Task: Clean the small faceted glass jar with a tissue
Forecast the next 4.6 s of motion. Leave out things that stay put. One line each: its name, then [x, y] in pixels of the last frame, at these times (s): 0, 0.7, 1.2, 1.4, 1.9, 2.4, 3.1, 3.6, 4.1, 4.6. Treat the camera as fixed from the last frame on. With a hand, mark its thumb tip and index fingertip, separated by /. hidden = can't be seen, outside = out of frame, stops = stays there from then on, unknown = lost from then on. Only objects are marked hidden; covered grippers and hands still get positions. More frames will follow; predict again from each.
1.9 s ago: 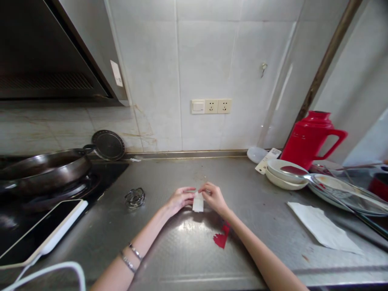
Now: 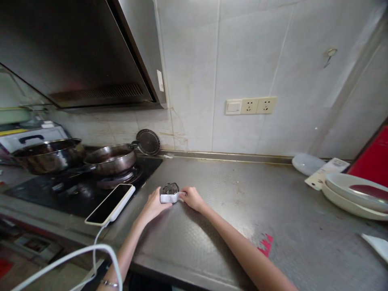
small faceted glass jar: [170, 190] [171, 190] [172, 190] [171, 190] [171, 190] [182, 186] [233, 192] stops
small folded white tissue: [170, 198] [174, 196] [172, 198] [172, 198] [173, 196] [185, 193] [234, 201] stops
left hand: [169, 204]/[162, 188] [174, 199]/[168, 186] [171, 201]/[169, 187] [169, 200]/[168, 186] [169, 200]/[171, 187] [180, 196]/[181, 181] [230, 203]/[231, 186] stops
right hand: [181, 196]/[179, 197] [178, 202]/[176, 185] unknown

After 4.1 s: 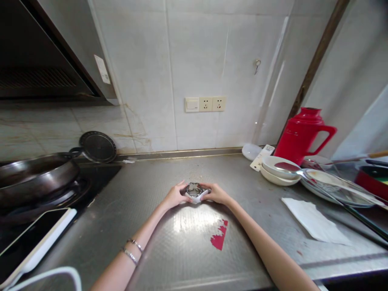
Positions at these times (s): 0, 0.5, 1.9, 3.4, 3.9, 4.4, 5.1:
small folded white tissue: [196, 200] [196, 200] [196, 186] [191, 192] hidden hidden hidden
left hand: [192, 203]/[193, 185] [192, 203]/[192, 185] [194, 187]/[197, 187] [197, 203]/[191, 184] stops
right hand: [201, 200]/[197, 185] [200, 201]/[197, 185] [200, 185]/[201, 184] [204, 201]/[192, 196] [204, 201]/[189, 198] unknown

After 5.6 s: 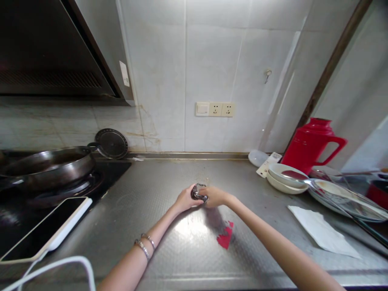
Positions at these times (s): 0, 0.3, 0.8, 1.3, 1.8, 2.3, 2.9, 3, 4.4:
small faceted glass jar: [198, 192] [198, 192] [198, 193] [199, 192] [191, 185] [193, 185] [193, 184] [194, 184] hidden
small folded white tissue: hidden [198, 192] [197, 192] [195, 189] [192, 187] [194, 185] [193, 186] stops
left hand: [202, 203]/[199, 186] [202, 203]/[199, 185] [202, 203]/[199, 185] [203, 202]/[200, 185] [185, 168]/[195, 179] [194, 173]/[198, 180] [192, 173]/[195, 177] [191, 173]/[195, 177] unknown
right hand: [207, 204]/[200, 202] [209, 203]/[199, 197] [207, 203]/[198, 196] [205, 202]/[204, 200] [198, 194]/[195, 193] [201, 192]/[196, 190] [201, 195]/[193, 190] [199, 196]/[192, 191] [199, 197]/[193, 193]

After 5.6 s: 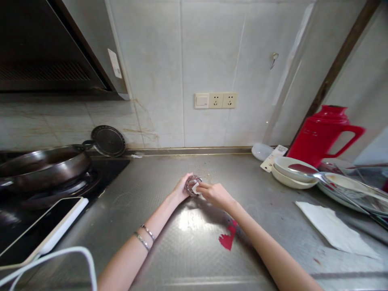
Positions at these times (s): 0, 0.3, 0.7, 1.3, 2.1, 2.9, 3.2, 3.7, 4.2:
right hand: [204, 193]/[197, 193] [196, 196]/[193, 192] [201, 192]/[196, 191] [203, 191]/[195, 191] [201, 192]/[196, 193] [196, 193]/[191, 190] [203, 193]/[196, 192] [206, 193]/[199, 194] [196, 193]/[193, 190]

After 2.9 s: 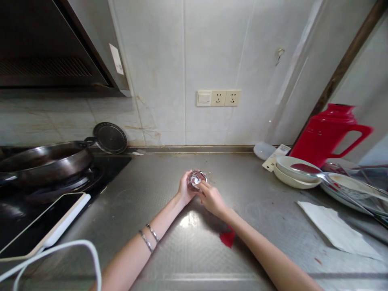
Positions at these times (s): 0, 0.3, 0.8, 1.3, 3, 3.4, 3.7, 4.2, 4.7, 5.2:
small folded white tissue: [196, 181] [195, 185] [198, 187] [195, 181] [194, 186] [191, 182] [192, 184] [191, 183] [194, 185] [195, 189]
right hand: [197, 191]/[192, 187] [204, 191]/[197, 190] [206, 191]/[200, 192] [197, 191]/[194, 187] [198, 193]/[195, 193] [192, 194]/[188, 189] [196, 195]/[192, 191] [193, 196]/[188, 189] [198, 192]/[196, 190] [201, 194]/[197, 195]

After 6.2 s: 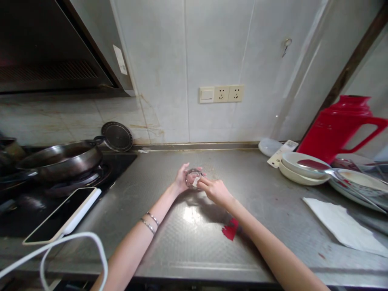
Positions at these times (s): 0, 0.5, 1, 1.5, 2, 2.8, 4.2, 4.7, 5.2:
left hand: [191, 164]/[202, 169] [194, 165]/[201, 169] [192, 166]/[198, 168] [196, 167]/[202, 168] [194, 166]/[203, 173] [193, 171]/[202, 172] [189, 169]/[200, 175] [189, 170]/[195, 172] [191, 169]/[199, 171]
right hand: [203, 188]/[196, 187] [206, 186]/[199, 187] [193, 188]/[192, 184] [200, 185]/[196, 181] [205, 185]/[200, 182] [199, 184]/[195, 182] [203, 189]/[197, 189] [202, 189]/[194, 185] [197, 186]/[195, 183]

